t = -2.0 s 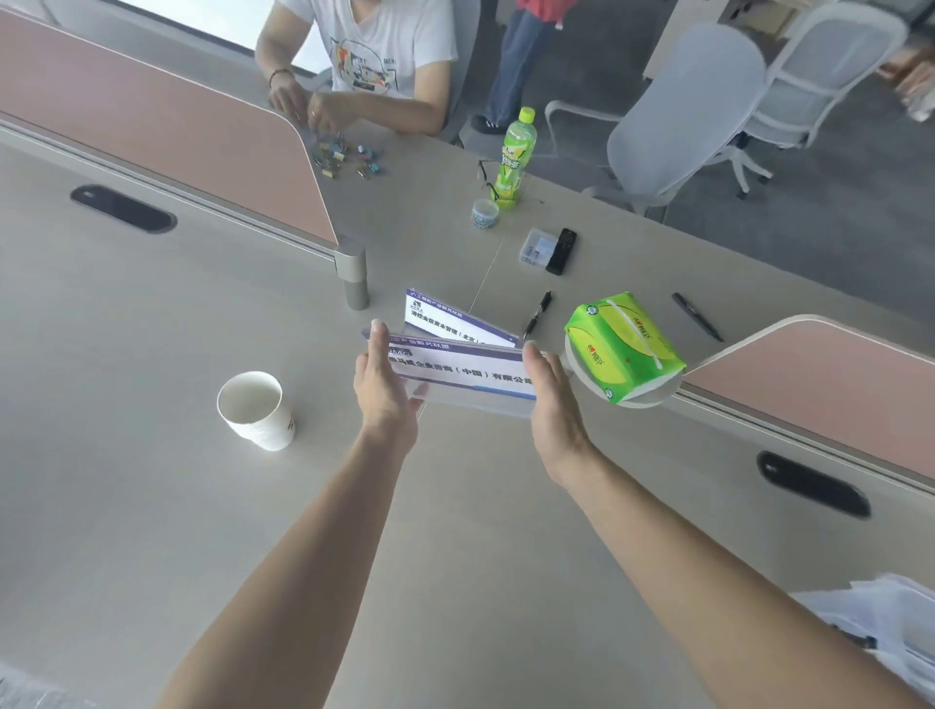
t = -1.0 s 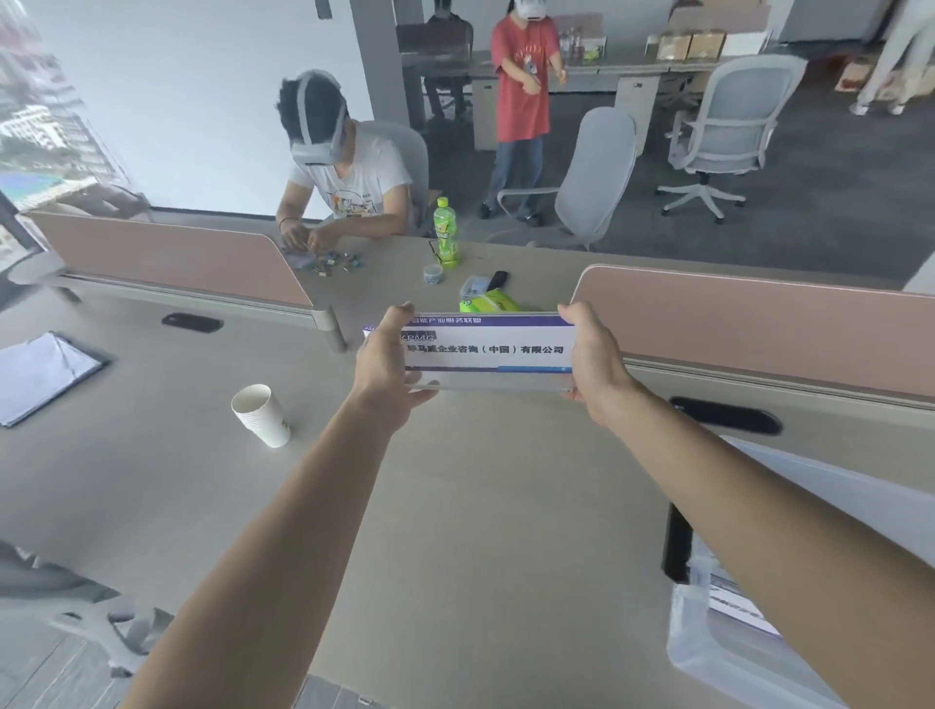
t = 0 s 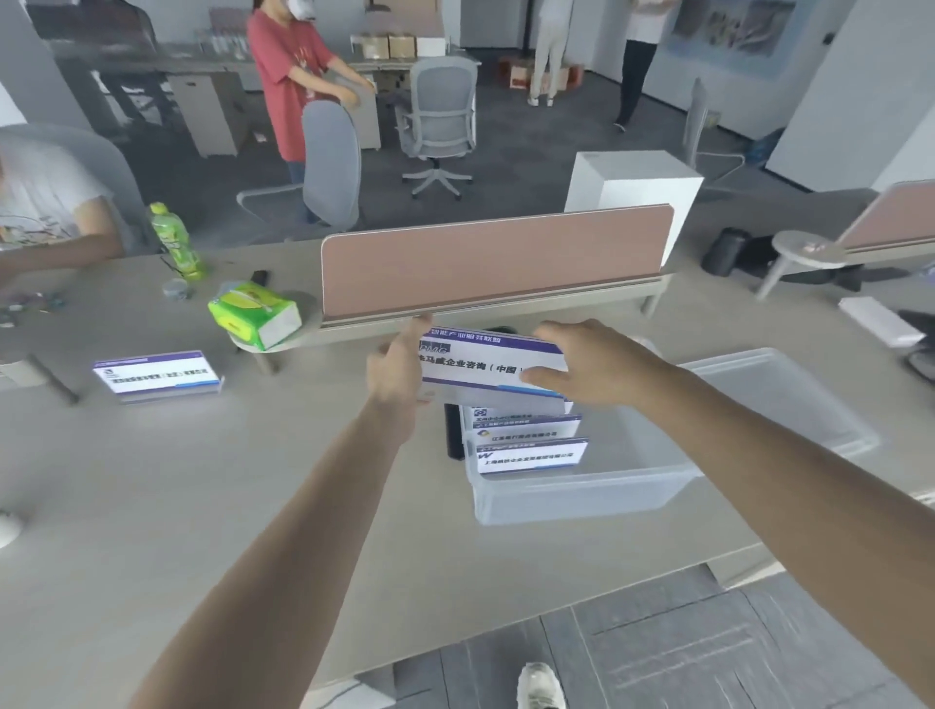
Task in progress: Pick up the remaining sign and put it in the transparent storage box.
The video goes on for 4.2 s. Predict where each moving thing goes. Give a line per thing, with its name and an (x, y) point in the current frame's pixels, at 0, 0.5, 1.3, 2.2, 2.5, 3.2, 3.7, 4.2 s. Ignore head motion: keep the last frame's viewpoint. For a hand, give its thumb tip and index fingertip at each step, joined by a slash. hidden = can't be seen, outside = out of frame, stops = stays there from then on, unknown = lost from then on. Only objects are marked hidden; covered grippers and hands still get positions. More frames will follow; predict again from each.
purple and white KPMG name sign: (489, 368) (606, 367) (574, 444) (545, 460) (547, 458) (569, 452) hidden hidden
left hand: (430, 319)/(425, 340) (560, 344)/(501, 343) (541, 435)/(538, 435) (479, 396)/(459, 380) (480, 400)/(467, 394) (384, 402)/(389, 413) (203, 444)/(224, 469) (93, 437)/(104, 449)
right hand: (523, 371)/(530, 353) (620, 359)/(641, 362) (590, 444)/(612, 438) (548, 465)/(580, 461) (546, 463)/(573, 459) (442, 388)/(460, 403) (252, 411)/(262, 425) (214, 383)/(217, 396)

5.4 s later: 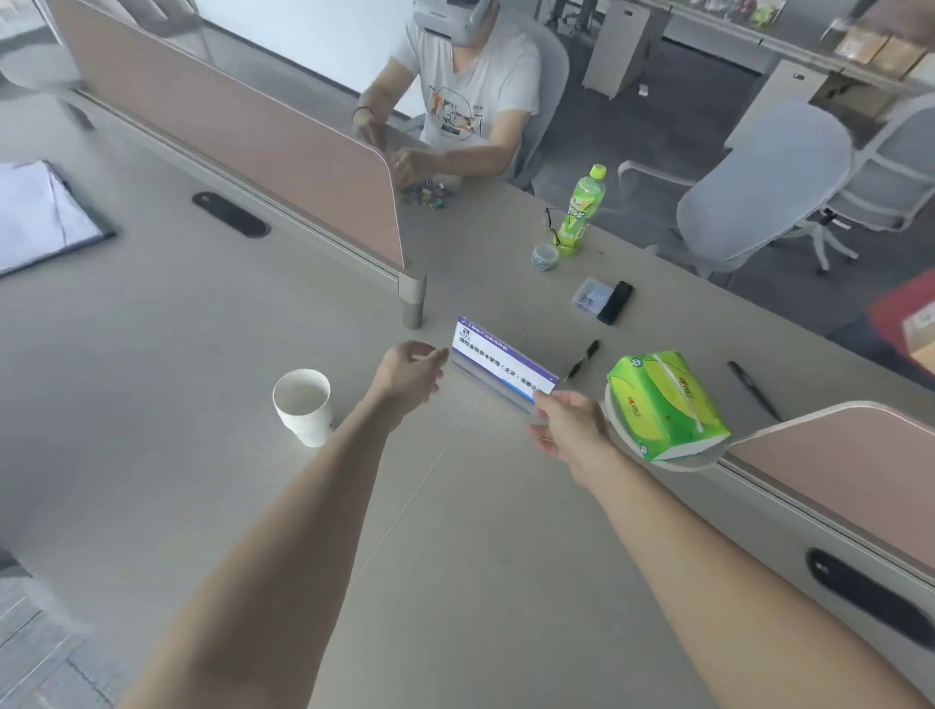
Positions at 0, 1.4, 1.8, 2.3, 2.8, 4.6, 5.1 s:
purple and white Beijing company name sign: (503, 364) (478, 387) (509, 392) (648, 478) outside hidden outside
left hand: (443, 347)/(439, 355) (441, 359)/(432, 361) (462, 358)/(452, 357) (586, 431)/(564, 425) (859, 661)/(797, 596) unknown
right hand: (535, 395)/(539, 401) (538, 391)/(543, 420) (592, 393)/(588, 429) (786, 471)/(737, 496) outside unknown

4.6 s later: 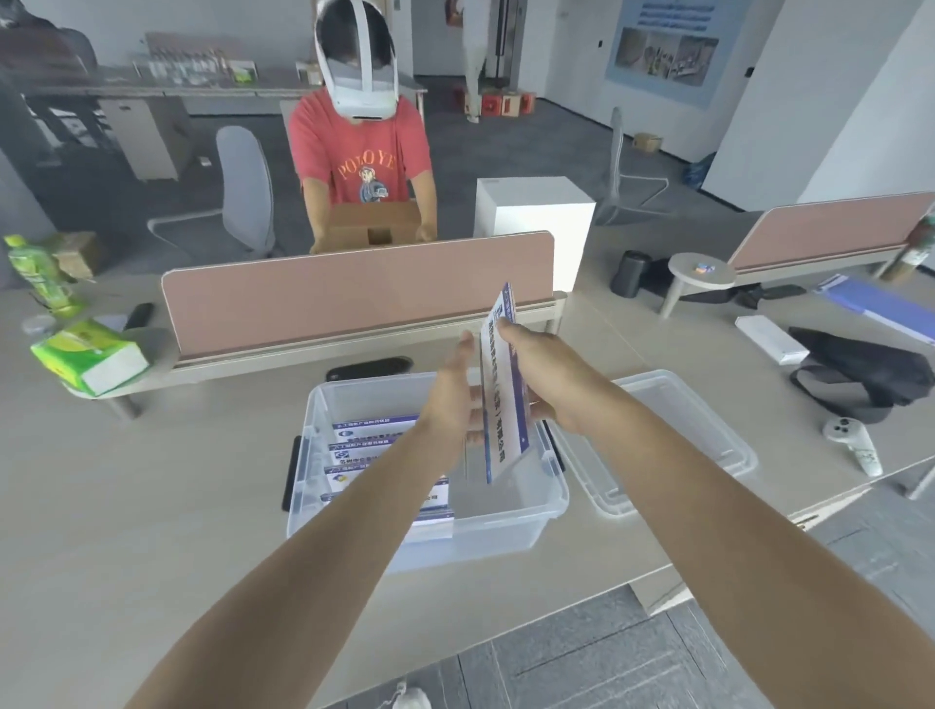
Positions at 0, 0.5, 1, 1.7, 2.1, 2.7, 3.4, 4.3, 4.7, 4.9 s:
purple and white Beijing company name sign: (503, 386) (463, 373) (479, 414) (488, 474) (476, 483) (461, 490) stops
left hand: (472, 334)/(509, 368) (477, 327)/(493, 342) (489, 387)/(494, 405) (490, 414)/(504, 428) (478, 426)/(487, 442) (461, 407)/(477, 429) (450, 394)/(463, 417) (332, 421)/(345, 421) (358, 423)/(360, 415) (379, 429)/(371, 420)
right hand: (496, 315)/(484, 344) (468, 331)/(455, 353) (486, 353)/(470, 380) (486, 410)/(469, 428) (483, 413)/(463, 436) (468, 409)/(450, 434) (465, 409)/(447, 433) (446, 415)/(446, 419) (432, 417)/(442, 419) (421, 419)/(438, 422)

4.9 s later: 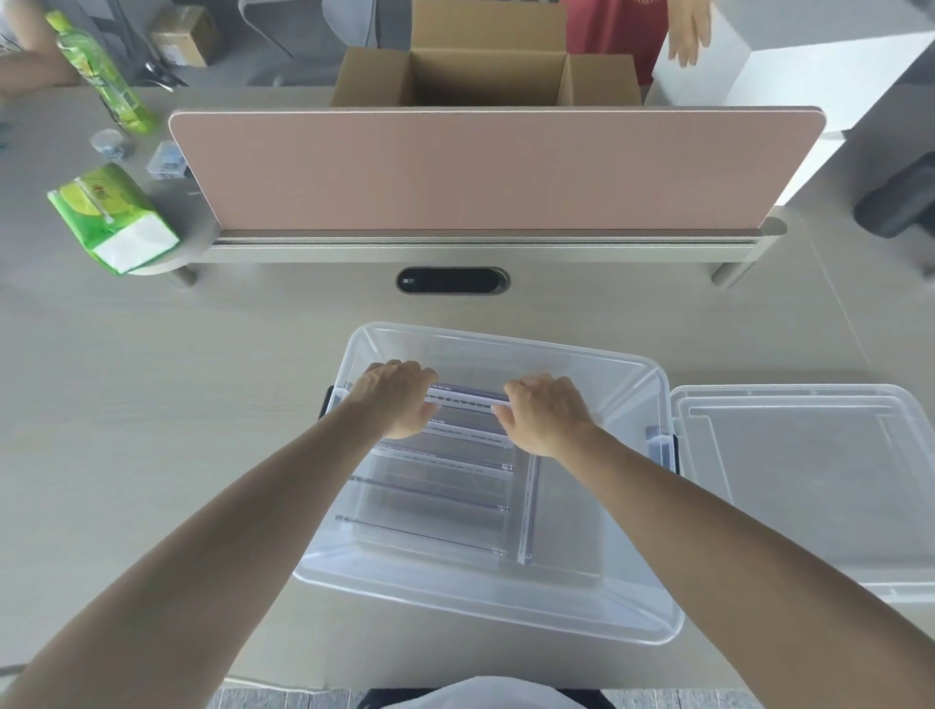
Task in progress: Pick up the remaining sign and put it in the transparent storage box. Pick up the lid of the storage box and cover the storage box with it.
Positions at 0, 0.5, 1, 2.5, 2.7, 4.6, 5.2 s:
transparent plastic lid: (814, 488) (814, 488) (814, 488) (814, 488) (814, 488) (675, 328) (522, 374)
left hand: (437, 399)/(432, 375) (440, 413)/(428, 366) (433, 409)/(432, 411) (628, 415)/(626, 423) (776, 457)/(764, 462) (444, 261)/(513, 300) (260, 354)/(289, 322)
right hand: (496, 399)/(519, 403) (486, 417)/(497, 395) (497, 437)/(513, 428) (770, 477)/(773, 505) (867, 506)/(857, 519) outside/(871, 357) (843, 319)/(767, 342)

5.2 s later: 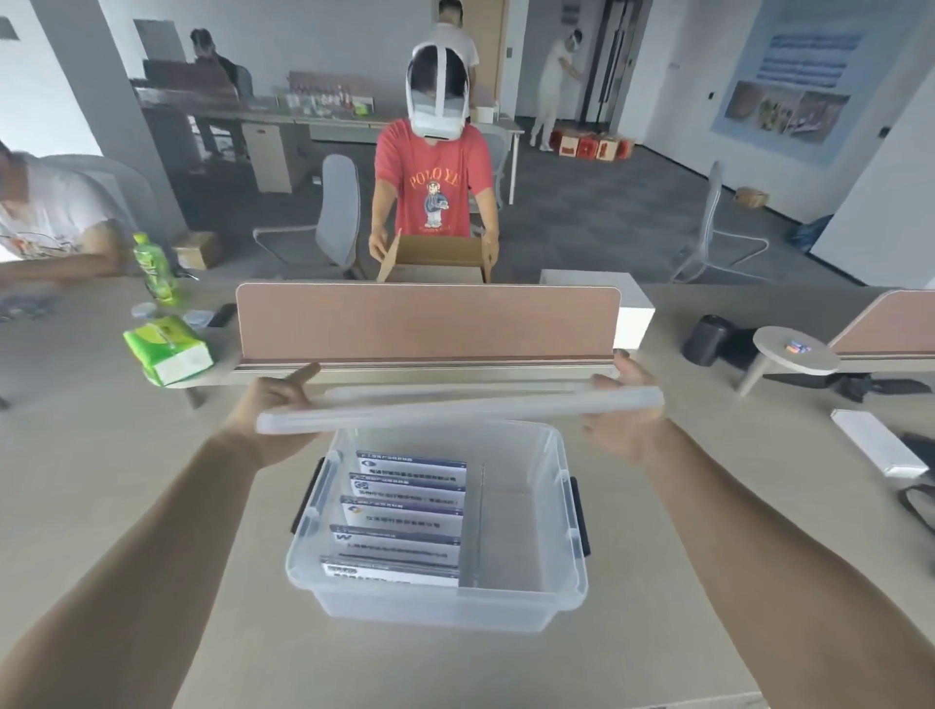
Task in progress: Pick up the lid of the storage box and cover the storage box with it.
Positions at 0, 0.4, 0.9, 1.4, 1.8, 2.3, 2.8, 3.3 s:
transparent plastic lid: (460, 405) (456, 461) (443, 502) (447, 502) (459, 484) stops
transparent storage box with black latches: (441, 519) (441, 519) (441, 519) (448, 515) (459, 496) stops
left hand: (303, 396)/(321, 380) (316, 455)/(332, 415) (319, 465)/(320, 441) (330, 462)/(324, 438) (338, 463)/(308, 481) (340, 465)/(321, 485) (372, 457)/(324, 475) (432, 459)/(410, 426)
right hand: (605, 356)/(582, 375) (581, 421)/(581, 411) (560, 472)/(565, 463) (559, 471)/(569, 460) (555, 440)/(576, 431) (564, 454)/(580, 454) (571, 463)/(583, 447) (487, 452)/(494, 423)

